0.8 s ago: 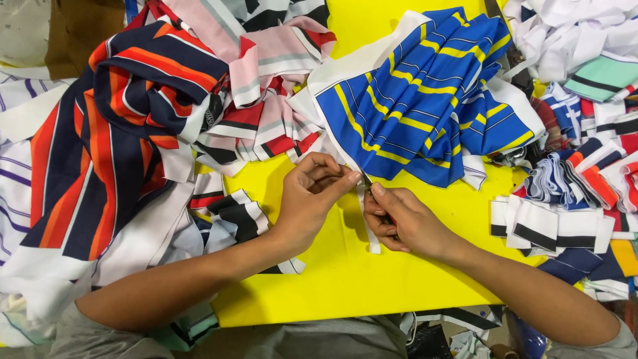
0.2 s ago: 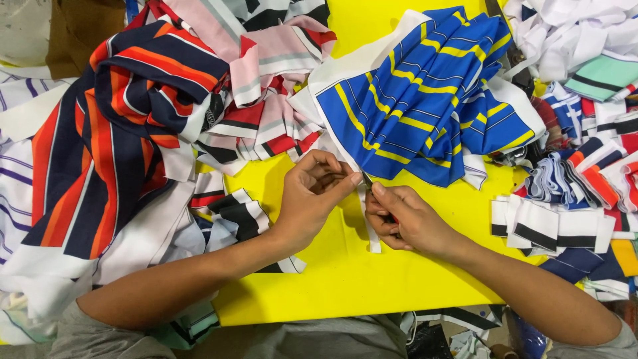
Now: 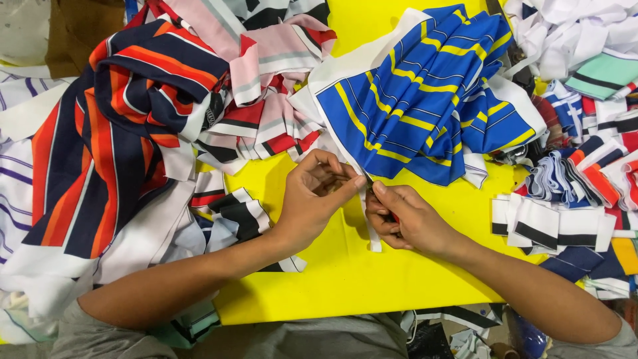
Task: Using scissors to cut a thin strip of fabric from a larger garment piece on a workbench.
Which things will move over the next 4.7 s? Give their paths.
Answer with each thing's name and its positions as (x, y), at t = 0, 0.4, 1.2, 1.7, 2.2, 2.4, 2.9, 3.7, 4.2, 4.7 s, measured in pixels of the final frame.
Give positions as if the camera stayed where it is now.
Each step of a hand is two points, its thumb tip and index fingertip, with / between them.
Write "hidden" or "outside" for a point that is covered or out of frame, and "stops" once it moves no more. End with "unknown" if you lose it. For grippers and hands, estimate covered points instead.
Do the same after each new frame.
blue fabric with yellow stripes: (419, 98) (417, 98) (419, 102) (419, 99) (418, 98) (417, 100) (418, 99) (421, 87) (429, 80) (423, 89)
small red-handled scissors: (377, 193) (376, 194) (373, 190) (376, 191) (377, 190) (377, 189) (378, 184) (423, 143) (447, 135) (400, 151)
thin white fabric strip: (369, 217) (368, 218) (367, 217) (368, 217) (368, 216) (367, 216) (370, 215) (363, 203) (336, 174) (347, 180)
left hand: (363, 180)/(344, 170) (364, 183)/(344, 171) (354, 165)/(356, 161) (350, 168)/(355, 164) (353, 171)/(359, 171) (354, 171)/(360, 172) (353, 177)/(356, 177) (319, 129)/(311, 116) (271, 81)/(254, 81) (330, 132)/(336, 98)
right hand: (380, 176)/(381, 215) (380, 178)/(381, 216) (381, 179)/(381, 218) (381, 176)/(381, 216) (383, 174)/(387, 216) (383, 175)/(388, 216) (381, 173)/(396, 211) (386, 154)/(416, 162) (409, 138)/(428, 144) (387, 159)/(394, 129)

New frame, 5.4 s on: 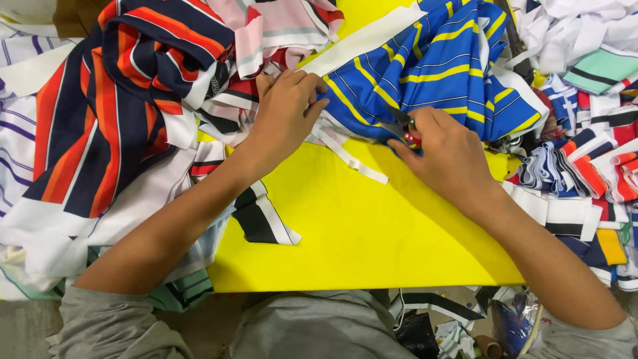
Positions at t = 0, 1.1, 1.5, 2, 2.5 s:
blue fabric with yellow stripes: (429, 75) (418, 76) (412, 73) (406, 65) (399, 68)
small red-handled scissors: (407, 131) (422, 123) (419, 122) (415, 130) (419, 124)
left hand: (327, 103)/(324, 89) (308, 86)/(311, 59) (307, 85)/(303, 53) (298, 73)/(289, 37) (296, 73)/(264, 42)
right hand: (392, 145)/(411, 127) (397, 134)/(416, 130) (392, 137)/(408, 130) (389, 140)/(395, 135) (387, 130)/(401, 128)

